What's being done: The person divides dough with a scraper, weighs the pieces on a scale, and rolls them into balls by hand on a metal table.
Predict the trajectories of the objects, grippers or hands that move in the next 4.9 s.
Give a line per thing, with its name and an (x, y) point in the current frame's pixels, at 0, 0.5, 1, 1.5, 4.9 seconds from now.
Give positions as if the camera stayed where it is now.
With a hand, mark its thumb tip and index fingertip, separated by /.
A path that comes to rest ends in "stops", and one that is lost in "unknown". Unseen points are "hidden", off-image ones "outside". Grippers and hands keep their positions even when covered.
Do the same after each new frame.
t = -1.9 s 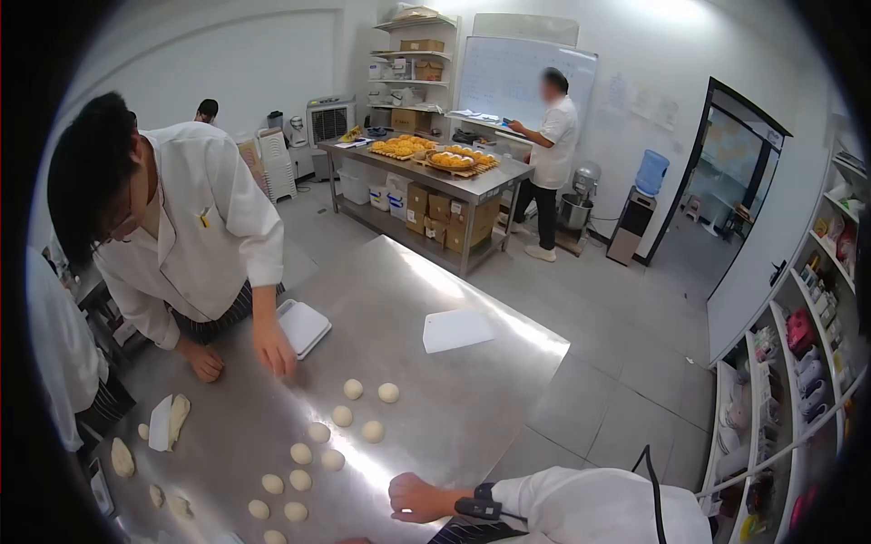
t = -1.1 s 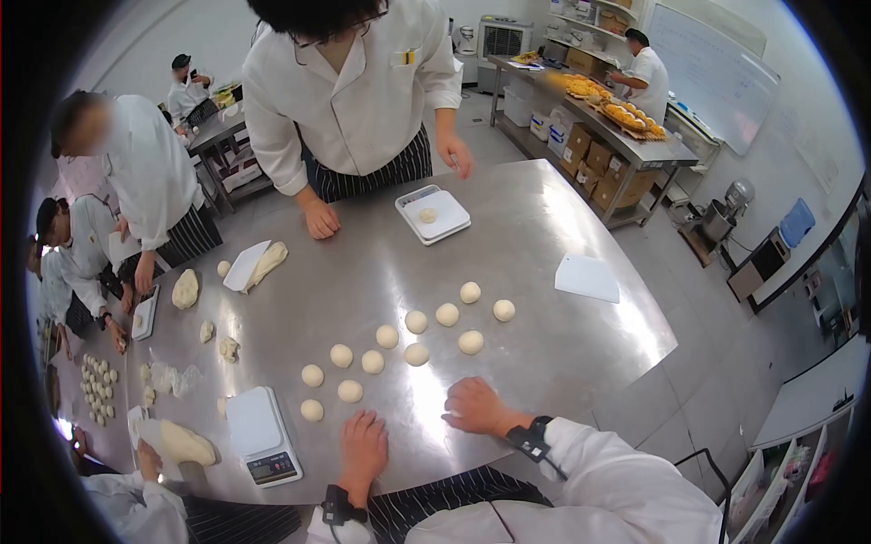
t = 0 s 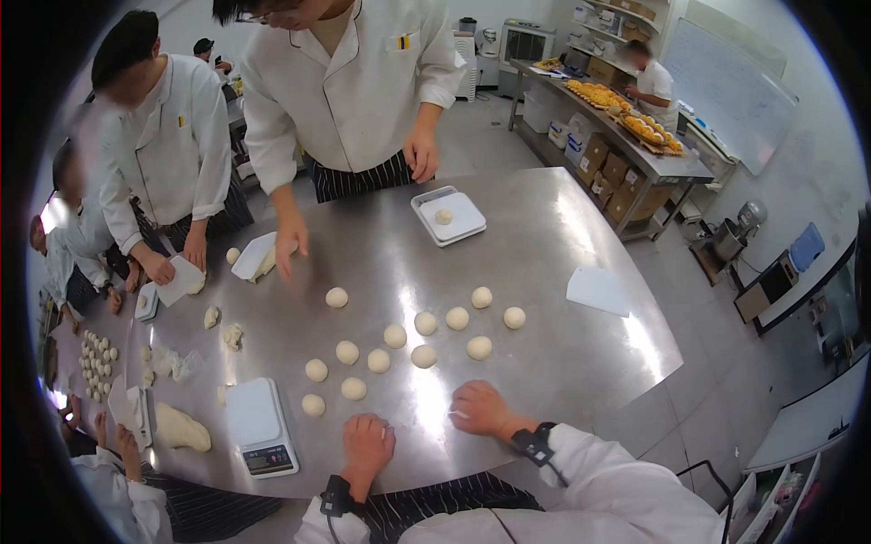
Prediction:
dough ball: (370, 435) (380, 432) (380, 431) (392, 428) hidden
dough ball: (470, 408) (468, 402) (460, 398) (458, 402) (453, 418)
left hand: (390, 433)/(386, 429) (399, 428)/(395, 423) (393, 428)/(392, 423) (405, 425)/(402, 422) (424, 434)/(419, 433)
right hand: (454, 417)/(457, 411) (452, 411)/(453, 404) (444, 411)/(450, 405) (444, 415)/(451, 411) (439, 429)/(446, 425)

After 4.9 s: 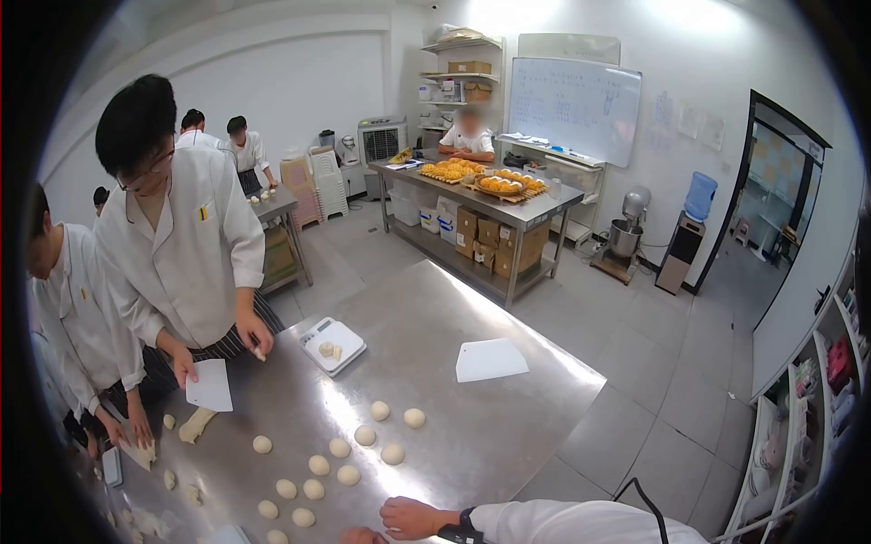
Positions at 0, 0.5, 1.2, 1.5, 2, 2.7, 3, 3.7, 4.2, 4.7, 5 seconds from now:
dough ball: hidden hidden hidden hidden outside outside outside outside outside (355, 543) (322, 539)
dough ball: (397, 518) (400, 520) (412, 503) (407, 528) (408, 534) (420, 506) (399, 523) (428, 519) (409, 513) (415, 512) (383, 502)
left hand: (379, 539)/(375, 539) (385, 543)/(381, 543) outside/(357, 541) outside outside outside outside outside outside/(347, 537) outside/(361, 539) (333, 543)/(323, 532)
right hand: (390, 531)/(394, 526) (395, 532)/(396, 528) (406, 515)/(404, 510) (404, 542)/(406, 536) outside/(409, 543) (416, 521)/(417, 517) (397, 536)/(399, 531) (420, 527)/(419, 525) (423, 528)/(393, 505) (417, 526)/(404, 515) (385, 514)/(372, 504)

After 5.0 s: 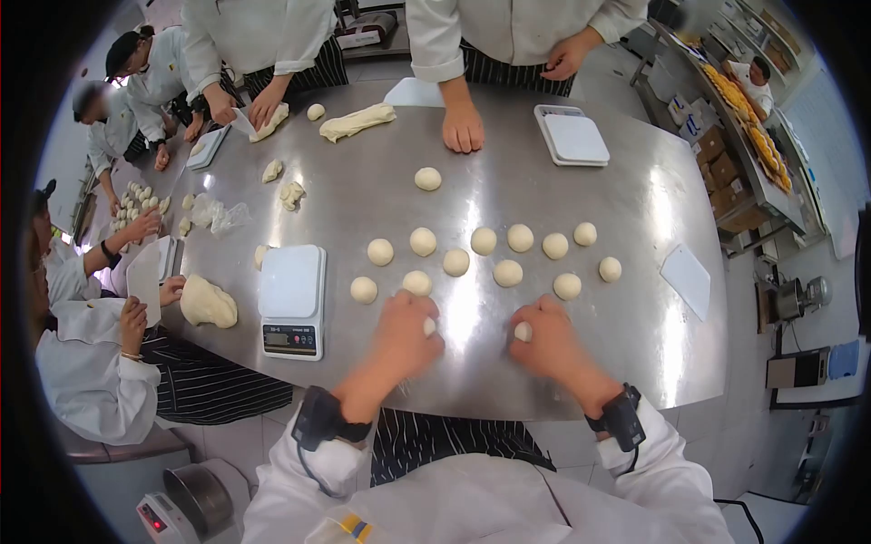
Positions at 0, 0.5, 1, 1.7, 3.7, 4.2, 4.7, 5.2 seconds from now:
dough ball: (423, 326) (357, 222) stops
dough ball: (527, 332) (443, 214) stops
dough piece: (291, 196) (291, 196) (292, 194) (350, 314) (407, 366) (404, 380) (403, 378) (413, 378)
dough ball: (427, 178) (427, 178) (426, 176) (513, 353) hidden (523, 398) (517, 388) (503, 386)
left hand: (435, 340)/(434, 321) (370, 235)/(366, 216) (301, 207)/(286, 180) (363, 315)/(361, 303) (434, 373)/(429, 362) (427, 382)/(422, 379) (422, 384)/(417, 377) (432, 375)/(434, 370)
right hand: (518, 346)/(514, 326) (443, 228)/(433, 213) (427, 182)/(425, 162) (501, 358)/(496, 338) (517, 365)/(524, 360) (499, 387)/(504, 383) (506, 383)/(508, 378) (490, 375)/(497, 374)

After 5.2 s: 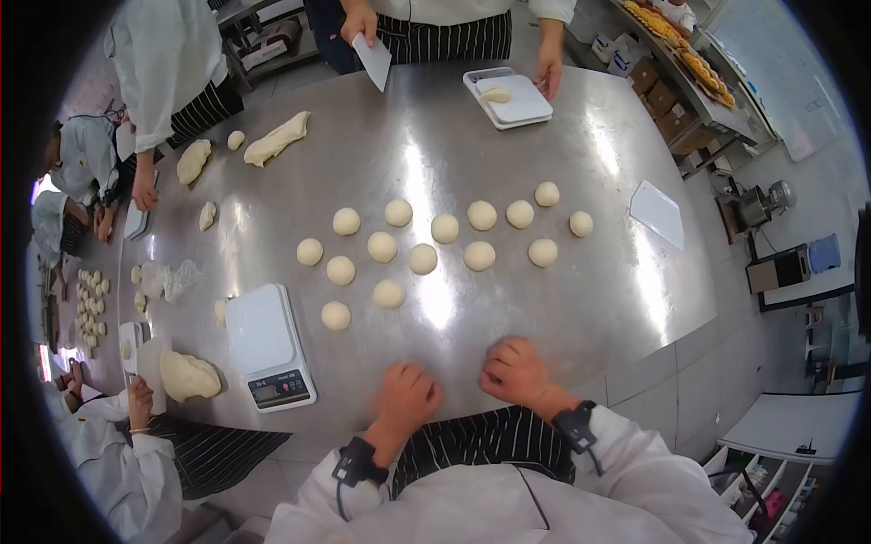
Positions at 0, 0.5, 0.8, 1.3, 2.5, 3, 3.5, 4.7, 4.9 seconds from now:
dough piece: (412, 390) (424, 376) (384, 382) (376, 384) (414, 381) hidden hidden (377, 365) (408, 380)
dough ball: (505, 371) (488, 359) (528, 349) (531, 355) hidden hidden hidden (509, 340) (480, 371)
left hand: (431, 381)/(432, 377) (436, 372)/(438, 368) (405, 374)/(405, 372) (401, 382)/(402, 377) (441, 386)/(430, 381) (441, 385)/(432, 380) (428, 389)/(420, 387) (399, 363)/(401, 359) (421, 378)/(424, 371)
right hand: (489, 365)/(496, 362) (477, 358)/(479, 354) (506, 352)/(511, 350) (512, 357)/(515, 353) (466, 378)/(467, 370) (455, 372)/(456, 365) (453, 375)/(456, 366) (489, 347)/(495, 344) (468, 375)/(472, 370)

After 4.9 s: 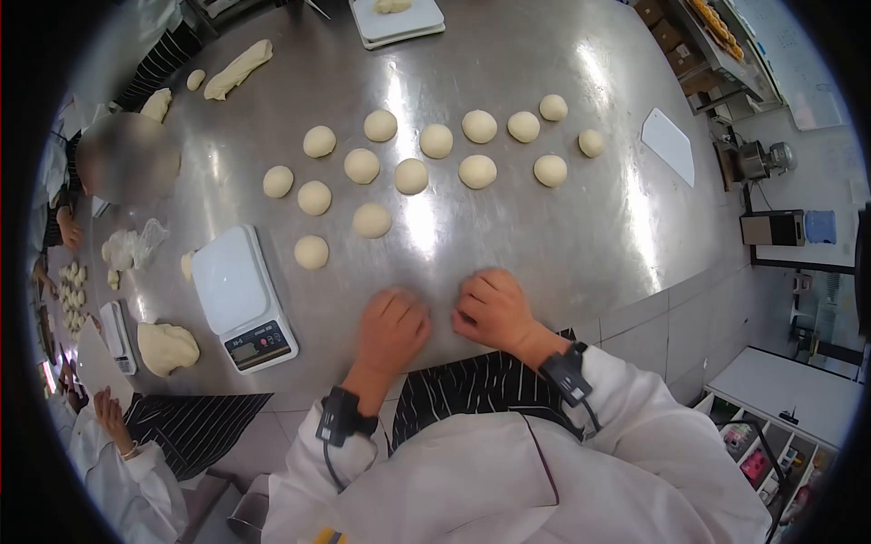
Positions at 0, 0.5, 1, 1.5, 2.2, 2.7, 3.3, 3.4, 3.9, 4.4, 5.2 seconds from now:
dough piece: (399, 321) (388, 309) (381, 312) (384, 311) (433, 95) hidden hidden hidden hidden (427, 94) (427, 94)
dough ball: (480, 307) (495, 290) (495, 293) (500, 298) (483, 91) hidden hidden hidden hidden (480, 91) (480, 91)
dough piece: (188, 265) (188, 265) (188, 265) (188, 265) (188, 265) (188, 265) (173, 263) (193, 257) (273, 275) (404, 300) (403, 341)
dough piece: (168, 167) (168, 167) (168, 167) (168, 167) (168, 167) (168, 167) (175, 173) (177, 168) hidden hidden (551, 277)
left hand: (413, 317)/(417, 310) (381, 348)/(356, 294) (397, 336)/(402, 302) (401, 332)/(408, 304) (434, 109)/(442, 88) (293, 229)/(281, 192) (182, 247)/(175, 241) (205, 242)/(197, 242) unknown
right hand: (467, 312)/(472, 306) (505, 321)/(493, 266) (491, 315)/(478, 278) (491, 308)/(477, 284) (469, 114)/(459, 86) (366, 129)/(349, 87) (170, 183)/(168, 175) (169, 180)/(170, 170) unknown

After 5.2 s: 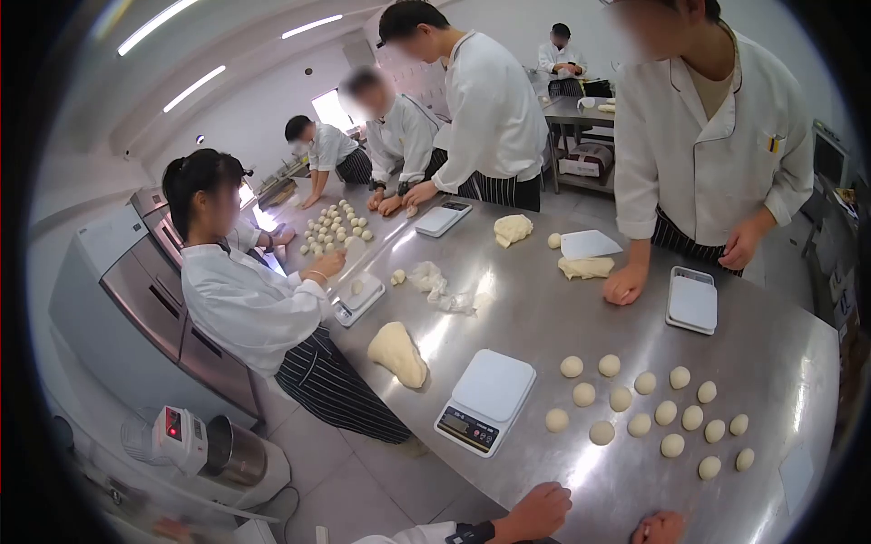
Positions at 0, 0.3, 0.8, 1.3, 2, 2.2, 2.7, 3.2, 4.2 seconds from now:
dough piece: (550, 505) (580, 483) (569, 476) (573, 465) (561, 492) (589, 471) (589, 476) (581, 478) (552, 491)
dough piece: (659, 530) (654, 495) (663, 496) (666, 496) (642, 525) (646, 498) (651, 489) (651, 493) (662, 520)
left hand: (570, 509)/(571, 504) (589, 491)/(589, 487) (582, 481)/(584, 475) (592, 474)/(587, 471) (583, 496)/(579, 492) (602, 476)/(601, 472) (604, 481)/(608, 476) (594, 485)/(599, 482) (575, 493)/(580, 490)
right hand: (638, 523)/(642, 518) (640, 492)/(649, 486) (650, 494)/(658, 491) (653, 494)/(660, 491) (625, 524)/(632, 521) (635, 497)/(641, 494) (637, 489)/(646, 485) (640, 492)/(646, 487) (650, 520)/(656, 514)

